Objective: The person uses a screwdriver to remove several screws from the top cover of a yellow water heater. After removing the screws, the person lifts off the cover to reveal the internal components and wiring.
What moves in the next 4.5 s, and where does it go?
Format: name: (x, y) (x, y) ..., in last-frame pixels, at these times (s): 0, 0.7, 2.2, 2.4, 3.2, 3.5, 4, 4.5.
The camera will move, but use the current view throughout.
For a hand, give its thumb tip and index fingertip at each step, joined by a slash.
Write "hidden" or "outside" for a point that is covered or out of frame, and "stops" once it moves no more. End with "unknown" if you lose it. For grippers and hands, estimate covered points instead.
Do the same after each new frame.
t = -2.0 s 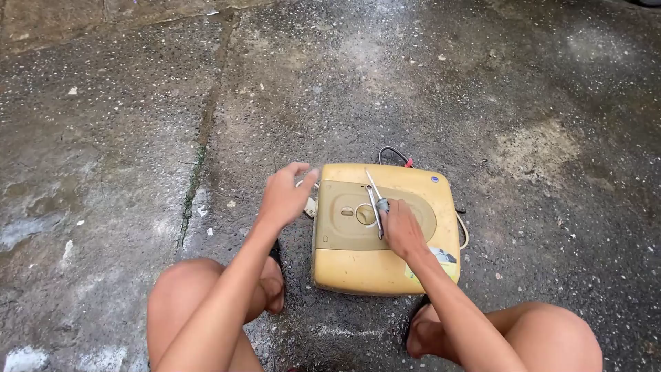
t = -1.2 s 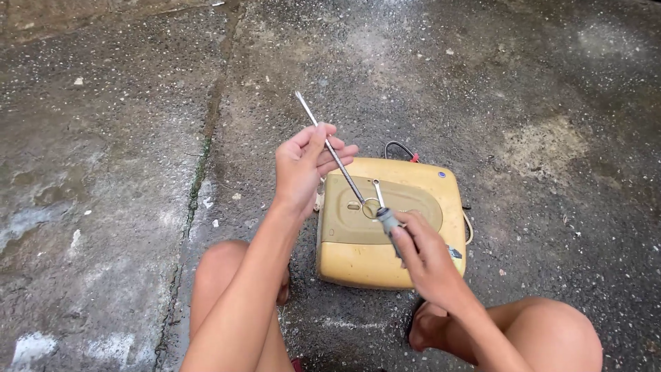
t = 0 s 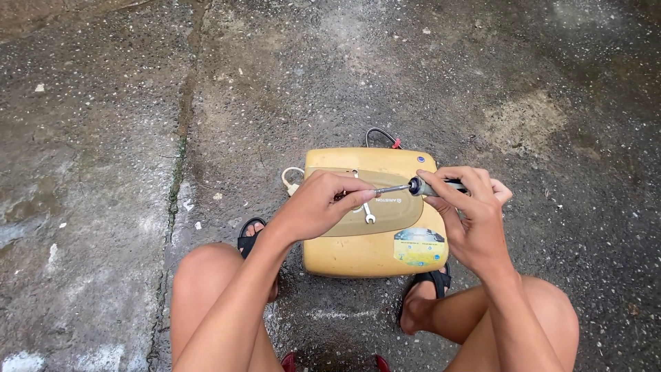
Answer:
grey and black screwdriver handle: (434, 187) (411, 209) (387, 238) (361, 261) (356, 254) (359, 248) hidden hidden
metal screwdriver shaft: (374, 192) (348, 209) (354, 216) (333, 217) (327, 241) (331, 239) (328, 234) (329, 233)
left hand: (371, 194)/(381, 198) (359, 209)/(371, 193) (347, 208)/(353, 200) (331, 212)/(338, 187) (310, 229)/(304, 220) (316, 236)/(303, 215) (320, 236)/(303, 214) (320, 230)/(303, 213)
right hand: (428, 194)/(420, 173) (409, 217)/(397, 201) (374, 235)/(358, 218) (351, 239)/(343, 250) (341, 249)/(346, 252) (347, 246)/(347, 249) (349, 233)/(362, 243) (351, 234)/(360, 240)

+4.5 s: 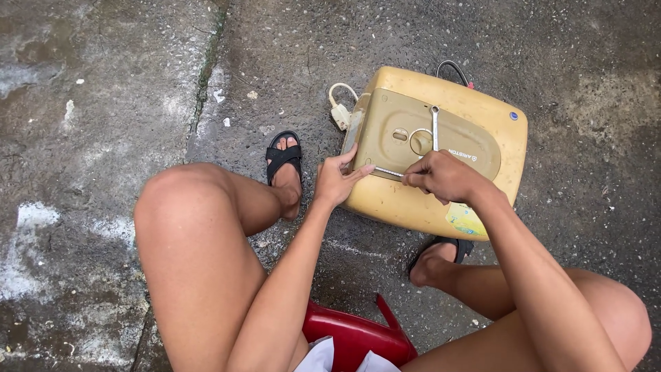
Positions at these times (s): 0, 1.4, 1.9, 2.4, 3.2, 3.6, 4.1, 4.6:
grey and black screwdriver handle: hidden hidden hidden hidden (450, 213) (448, 205) (445, 181) (503, 247)
metal screwdriver shaft: (388, 173) (386, 176) (385, 168) (377, 181) (383, 168) (382, 165) (383, 162) (446, 168)
left hand: (372, 165)/(355, 140) (371, 169)/(356, 143) (372, 170)/(356, 142) (370, 168)/(355, 141) (371, 169)/(357, 141) (370, 168)/(358, 141) (368, 167)/(357, 142) (352, 166)/(357, 157)
right hand: (413, 181)/(424, 191) (406, 188)/(399, 199) (418, 170)/(409, 180) (386, 194)/(389, 213) (410, 177)/(408, 196) (407, 175)/(403, 189) (408, 166)/(405, 180) (460, 187)/(455, 210)

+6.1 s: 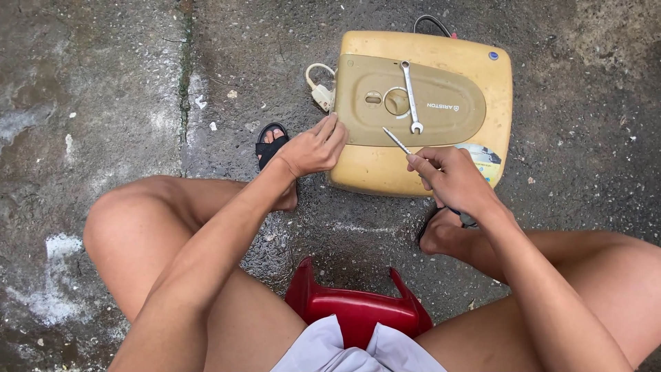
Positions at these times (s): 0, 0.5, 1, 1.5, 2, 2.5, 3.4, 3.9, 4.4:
metal screwdriver shaft: (398, 143) (395, 146) (391, 148) (405, 121) stops
small beige screw cap: hidden hidden hidden hidden hidden hidden hidden (353, 116) (376, 106)
left hand: (342, 140)/(343, 131) (338, 134)/(339, 130) (337, 136)/(338, 132) (345, 138)/(346, 126) (336, 140)/(338, 132) (338, 139)/(337, 132) (338, 131)/(341, 126) (349, 119)/(345, 107) (372, 114)/(367, 106)
right hand: (416, 160)/(411, 174) (415, 163)/(408, 176) (414, 164)/(408, 176) (414, 139)/(414, 151) (409, 143)/(414, 153) stops

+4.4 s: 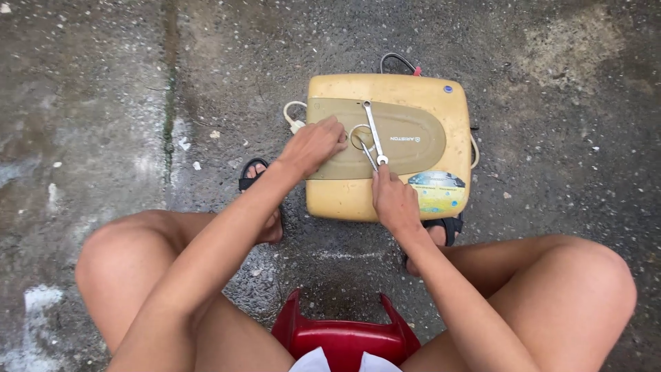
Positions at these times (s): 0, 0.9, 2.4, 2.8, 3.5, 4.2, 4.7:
grey and black screwdriver handle: hidden (408, 69) (398, 49) (444, 71) (452, 66) (454, 71) (457, 70)
metal screwdriver shaft: (368, 155) (335, 96) (337, 93) (373, 71) (381, 61) stops
small beige screw cap: (343, 143) (328, 144) stops
left hand: (341, 149)/(336, 143) (319, 116)/(306, 99) (317, 118)/(308, 102) (316, 108)/(310, 106) (313, 108)/(305, 102) (311, 102)/(283, 68) (309, 108)/(285, 80)
right hand: (374, 176)/(381, 181) (354, 93)/(356, 95) (353, 84)/(358, 86) (390, 74)/(388, 76) (396, 66)/(395, 68) (399, 71)/(397, 71) (401, 68)/(400, 71)

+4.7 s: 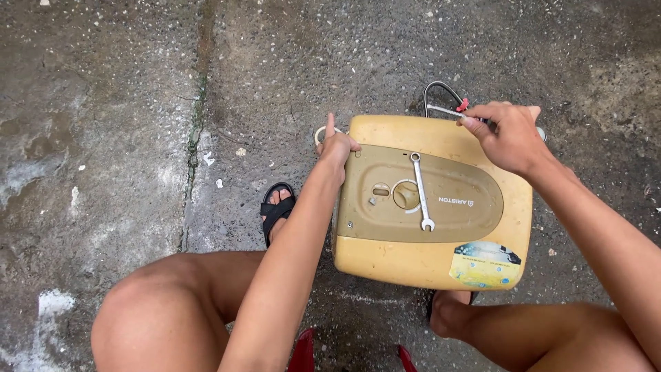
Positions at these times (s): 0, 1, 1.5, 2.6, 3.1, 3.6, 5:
grey and black screwdriver handle: (537, 133) (543, 141) (496, 137) (424, 275) (355, 224) (367, 225) (381, 235)
metal screwdriver shaft: (446, 111) (449, 112) (450, 119) (592, 146) (478, 213) (478, 221) (451, 244)
left hand: (352, 151)/(328, 114) (365, 152)/(353, 143) (369, 153)/(364, 149) (431, 301)/(424, 288) (346, 245)/(349, 213) (362, 245)/(363, 212) (379, 253)/(380, 222)
right hand: (466, 120)/(463, 122) (469, 121)/(465, 127) (469, 130)/(467, 139) (594, 135)/(564, 138) (474, 216)/(463, 206) (477, 225)/(467, 215) (428, 249)/(411, 219)

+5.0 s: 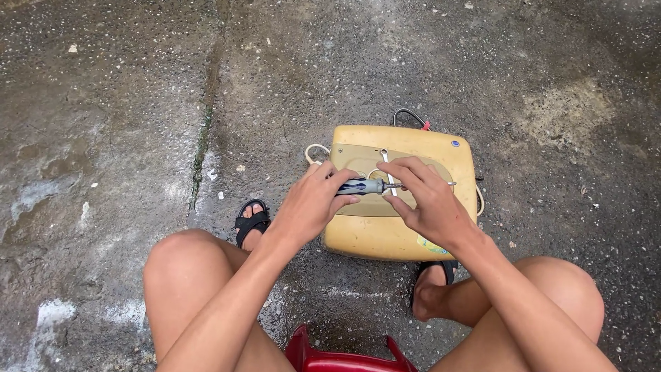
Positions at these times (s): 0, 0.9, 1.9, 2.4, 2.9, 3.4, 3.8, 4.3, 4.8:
grey and black screwdriver handle: (357, 187) (343, 165) (355, 180) (353, 187) (352, 182) (350, 180) (350, 182) (353, 187) (340, 181)
left hand: (356, 199)/(357, 179) (347, 188)/(347, 152) (348, 200)/(354, 174) (350, 205)/(360, 181) (357, 200)/(354, 177) (359, 194)/(356, 172) (359, 194)/(347, 174) (351, 205)/(357, 173) (348, 187)/(329, 176)
right hand: (390, 194)/(375, 165) (333, 196)/(332, 178) (352, 200)/(353, 197) (345, 199)/(352, 197) (347, 196)/(354, 196) (346, 195)/(351, 195) (347, 201)/(346, 196) (340, 206)/(339, 195) (346, 201)/(341, 171)

